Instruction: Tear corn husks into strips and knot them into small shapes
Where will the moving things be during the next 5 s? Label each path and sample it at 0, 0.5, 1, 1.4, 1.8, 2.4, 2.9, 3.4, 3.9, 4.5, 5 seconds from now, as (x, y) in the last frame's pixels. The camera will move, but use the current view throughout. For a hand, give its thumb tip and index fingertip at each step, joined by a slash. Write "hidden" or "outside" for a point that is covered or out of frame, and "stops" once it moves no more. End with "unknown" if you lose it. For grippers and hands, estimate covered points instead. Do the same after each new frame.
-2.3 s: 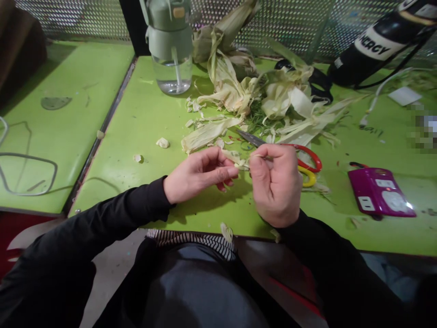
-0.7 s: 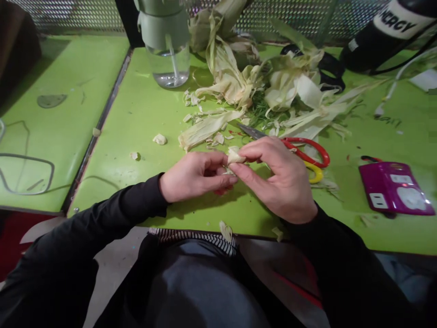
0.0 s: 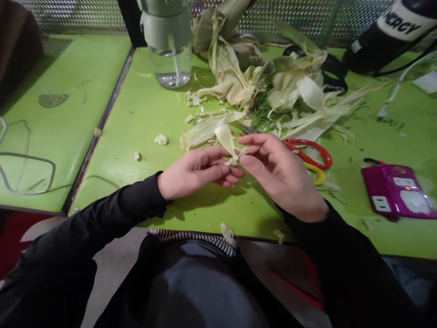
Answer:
knotted corn husk strip: (233, 158) (233, 163) (228, 146) (230, 149) (230, 155) (226, 157) (229, 156) (230, 156) (236, 163) (231, 157) (227, 165)
left hand: (241, 174)/(241, 165) (249, 184)/(243, 170) (231, 149)/(231, 142) (235, 156)/(234, 145) (238, 159)/(230, 149) (241, 162)/(235, 167) (234, 146)/(237, 160) (235, 154)/(222, 153) (237, 168)/(223, 166) (229, 159)/(221, 154) (243, 175)/(230, 165)
right hand: (238, 155)/(236, 146) (240, 155)/(247, 163) (226, 163)/(229, 168) (220, 162)/(227, 170) (227, 173)/(235, 187) (235, 155)/(231, 158) (229, 156)/(230, 154) (227, 164)/(229, 156) (233, 169)/(240, 170) (234, 160)/(235, 158) (231, 166)/(237, 165)

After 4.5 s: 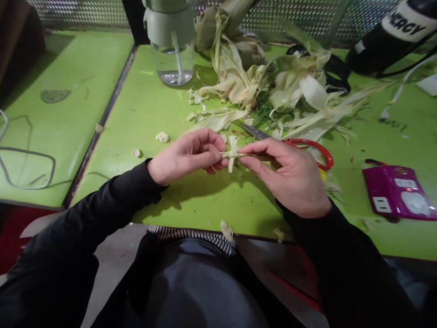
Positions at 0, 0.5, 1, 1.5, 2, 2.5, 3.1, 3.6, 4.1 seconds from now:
knotted corn husk strip: (232, 155) (229, 163) (226, 162) (231, 155) (234, 167) (230, 151) (236, 161) (237, 163) (232, 156)
left hand: (231, 156)/(222, 151) (244, 172)/(231, 163) (231, 164)/(221, 161) (238, 164)/(228, 153) (234, 175)/(233, 169) (229, 144)/(231, 150) (231, 161)/(225, 163) (225, 165)/(221, 166) (232, 160)/(225, 154)
right hand: (236, 158)/(236, 156) (233, 163)/(239, 163) (245, 151)/(244, 154) (232, 162)/(235, 166) (234, 177)/(248, 196) (235, 154)/(236, 156) (227, 166)/(233, 160) (229, 168)/(235, 164) (232, 156)/(239, 158)

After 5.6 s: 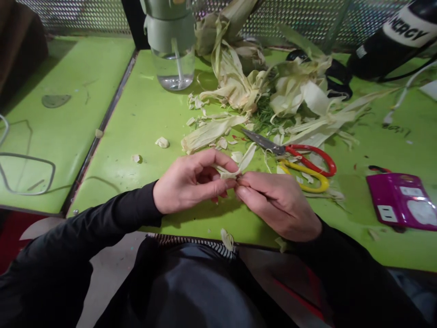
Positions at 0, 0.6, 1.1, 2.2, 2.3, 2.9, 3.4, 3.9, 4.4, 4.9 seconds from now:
knotted corn husk strip: (237, 174) (230, 156) (233, 154) (228, 161) (227, 163) (227, 165) (239, 150) (241, 153) (253, 148) (249, 144)
left hand: (236, 185)/(234, 175) (225, 159)/(219, 140) (231, 162)/(221, 159) (237, 169)/(234, 157) (235, 168)/(233, 158) (239, 168)/(220, 165) (222, 158)/(225, 154) (233, 155)/(231, 163) (257, 152)/(244, 162) (248, 161)/(249, 170)
right hand: (237, 184)/(249, 204) (235, 155)/(237, 168) (233, 156)/(235, 155) (234, 168)/(229, 165) (232, 172)/(229, 165) (235, 170)/(233, 178) (246, 145)/(246, 147) (238, 152)/(233, 151) (247, 149)/(238, 142) (250, 143)/(248, 140)

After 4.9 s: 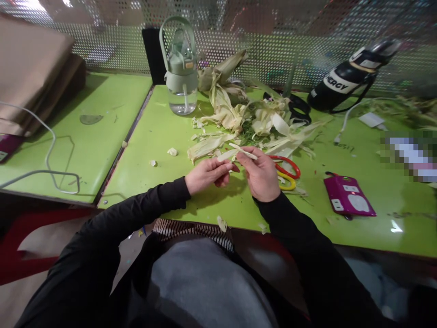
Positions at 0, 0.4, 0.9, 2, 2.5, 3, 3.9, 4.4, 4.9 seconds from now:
knotted corn husk strip: (236, 153) (227, 157) (228, 156) (233, 169) (236, 175) (235, 165) (230, 161) (230, 167) (232, 166)
left hand: (235, 164)/(237, 172) (228, 157)/(229, 159) (234, 159)/(233, 163) (238, 173)/(232, 179) (235, 179)/(234, 188) (237, 167)/(228, 175) (226, 164)/(226, 159) (227, 171)/(226, 172) (235, 165)/(228, 176)
right hand: (236, 152)/(235, 151) (231, 158)/(229, 156) (232, 166)/(230, 173) (238, 166)/(232, 163) (235, 164)/(236, 170) (242, 160)/(246, 152) (233, 166)/(231, 169) (233, 173)/(231, 181) (232, 175)/(231, 185)

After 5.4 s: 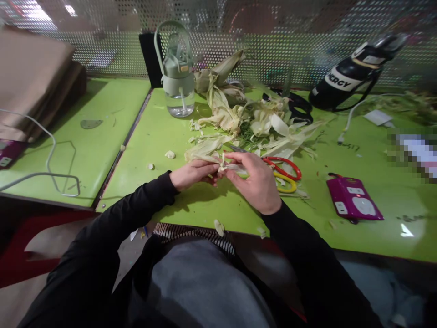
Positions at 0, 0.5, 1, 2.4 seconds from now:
left hand: (223, 166)/(223, 171) (222, 158)/(226, 171) (226, 166)/(223, 176) (224, 176)/(231, 173)
right hand: (221, 170)/(223, 158) (235, 163)/(231, 154) (227, 167)/(227, 162) (228, 160)/(233, 168)

